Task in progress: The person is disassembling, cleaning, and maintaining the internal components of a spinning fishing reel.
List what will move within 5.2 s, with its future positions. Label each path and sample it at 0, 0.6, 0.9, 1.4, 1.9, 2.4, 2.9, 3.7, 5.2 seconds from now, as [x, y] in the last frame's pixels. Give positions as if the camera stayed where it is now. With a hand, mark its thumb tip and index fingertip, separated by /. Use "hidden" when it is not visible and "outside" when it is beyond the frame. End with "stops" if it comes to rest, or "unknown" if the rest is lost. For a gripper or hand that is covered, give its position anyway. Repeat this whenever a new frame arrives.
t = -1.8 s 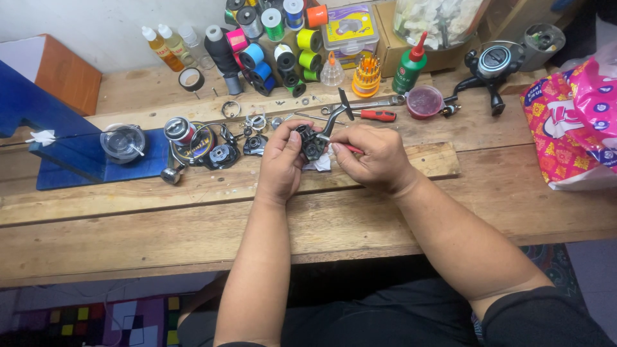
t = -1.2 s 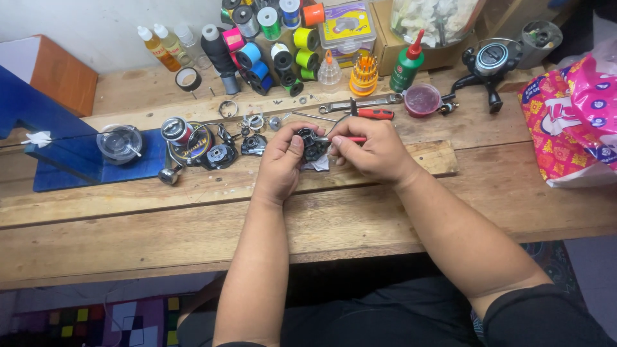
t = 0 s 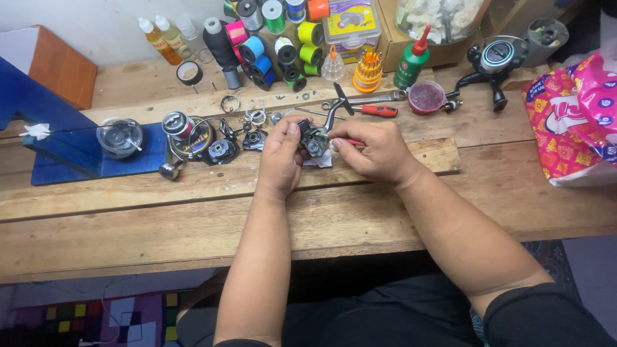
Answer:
black fishing reel body: [313, 140] [313, 143] [314, 143] [316, 145] [320, 148] [320, 147] [319, 147] [318, 144] [281, 133]
small red-handled brush: [347, 141] [349, 144] [346, 150] [348, 147] [351, 149] [350, 149] [353, 144] [352, 148] [359, 137]
left hand: [293, 124]/[308, 118] [294, 125]/[310, 121] [296, 126]/[311, 120] [298, 126]/[312, 121] [305, 130]/[317, 124] [306, 130]/[320, 124] [303, 128]/[317, 123] [303, 128]/[316, 121] [254, 121]/[274, 112]
right hand: [334, 137]/[326, 137] [336, 139]/[331, 145] [332, 147]/[327, 151] [338, 148]/[332, 147] [340, 149]/[336, 149] [341, 151]/[334, 152] [347, 147]/[340, 147] [341, 147]/[335, 150] [368, 141]/[352, 132]

